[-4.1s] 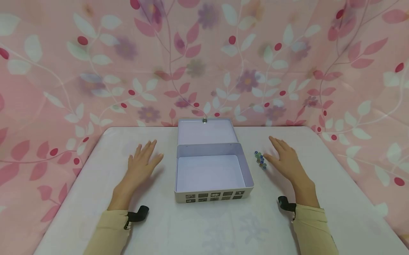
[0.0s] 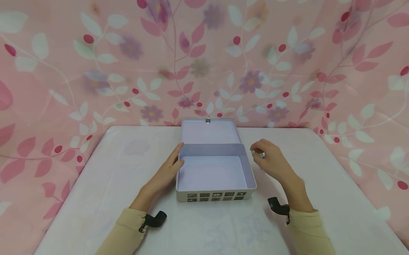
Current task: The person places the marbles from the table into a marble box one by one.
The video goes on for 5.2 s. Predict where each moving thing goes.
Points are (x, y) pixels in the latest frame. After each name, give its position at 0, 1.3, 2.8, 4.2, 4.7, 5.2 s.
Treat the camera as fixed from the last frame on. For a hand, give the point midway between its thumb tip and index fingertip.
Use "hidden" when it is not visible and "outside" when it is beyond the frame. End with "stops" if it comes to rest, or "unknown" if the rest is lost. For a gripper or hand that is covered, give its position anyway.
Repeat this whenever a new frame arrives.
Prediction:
teal glass marble: (253, 152) (227, 172) (228, 179) stops
right hand: (252, 154) (225, 176) (229, 160) (260, 163) (261, 165) (260, 157)

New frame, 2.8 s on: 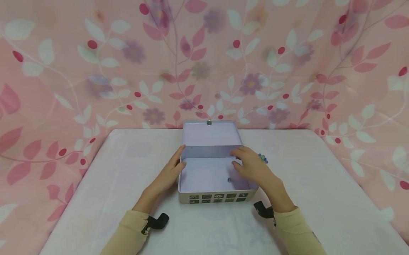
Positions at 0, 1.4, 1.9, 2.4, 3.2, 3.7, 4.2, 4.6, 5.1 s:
dark blue glass marble: hidden hidden (263, 162) (262, 156) (240, 158) (231, 165) (227, 173) (227, 175) (228, 177)
right hand: (231, 161) (261, 164) (262, 166) (261, 158) (236, 161) (228, 168) (224, 176) (227, 180) (225, 174)

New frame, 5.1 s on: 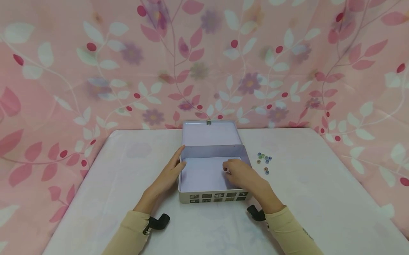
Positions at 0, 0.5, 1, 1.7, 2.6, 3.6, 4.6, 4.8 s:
amber glass marble: (259, 161) (259, 161) hidden hidden (259, 160) (252, 153) (233, 164) (232, 167)
right hand: (224, 173) (226, 165) (236, 156) (257, 155) (258, 162) (251, 155) (230, 167) (230, 169)

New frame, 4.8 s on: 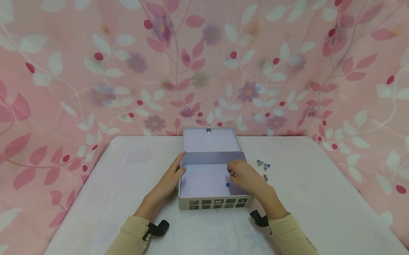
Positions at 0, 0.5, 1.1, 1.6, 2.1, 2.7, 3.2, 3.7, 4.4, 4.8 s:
amber glass marble: (231, 172) (228, 177) (228, 179) (228, 182) stops
right hand: (229, 175) (226, 182) (227, 183) (225, 177) (238, 163) (259, 161) (264, 169) (260, 166) (260, 170) (260, 169)

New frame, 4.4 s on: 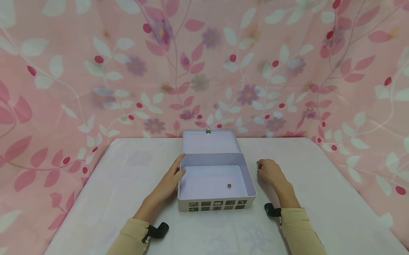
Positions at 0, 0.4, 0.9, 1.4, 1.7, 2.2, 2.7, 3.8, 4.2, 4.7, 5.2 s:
green glass marble: (261, 166) (261, 165) (254, 158) (240, 161) (232, 169) (229, 174) (226, 178) hidden hidden (229, 183) (229, 183)
right hand: (260, 171) (259, 170) (252, 160) (236, 163) (229, 172) (225, 179) (223, 183) (224, 181) (226, 174) (241, 161) (257, 162)

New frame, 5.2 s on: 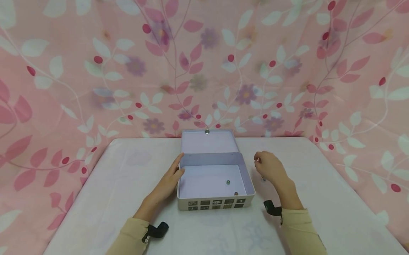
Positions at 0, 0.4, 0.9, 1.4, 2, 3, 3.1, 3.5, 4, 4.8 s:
light blue glass marble: hidden hidden (267, 166) (267, 164) (266, 164) (261, 162) (259, 161) (252, 157) (240, 161) (224, 179)
right hand: (255, 161) (262, 165) (266, 169) (267, 167) (264, 169) (259, 166) (258, 164) (249, 159) (236, 164) (222, 184)

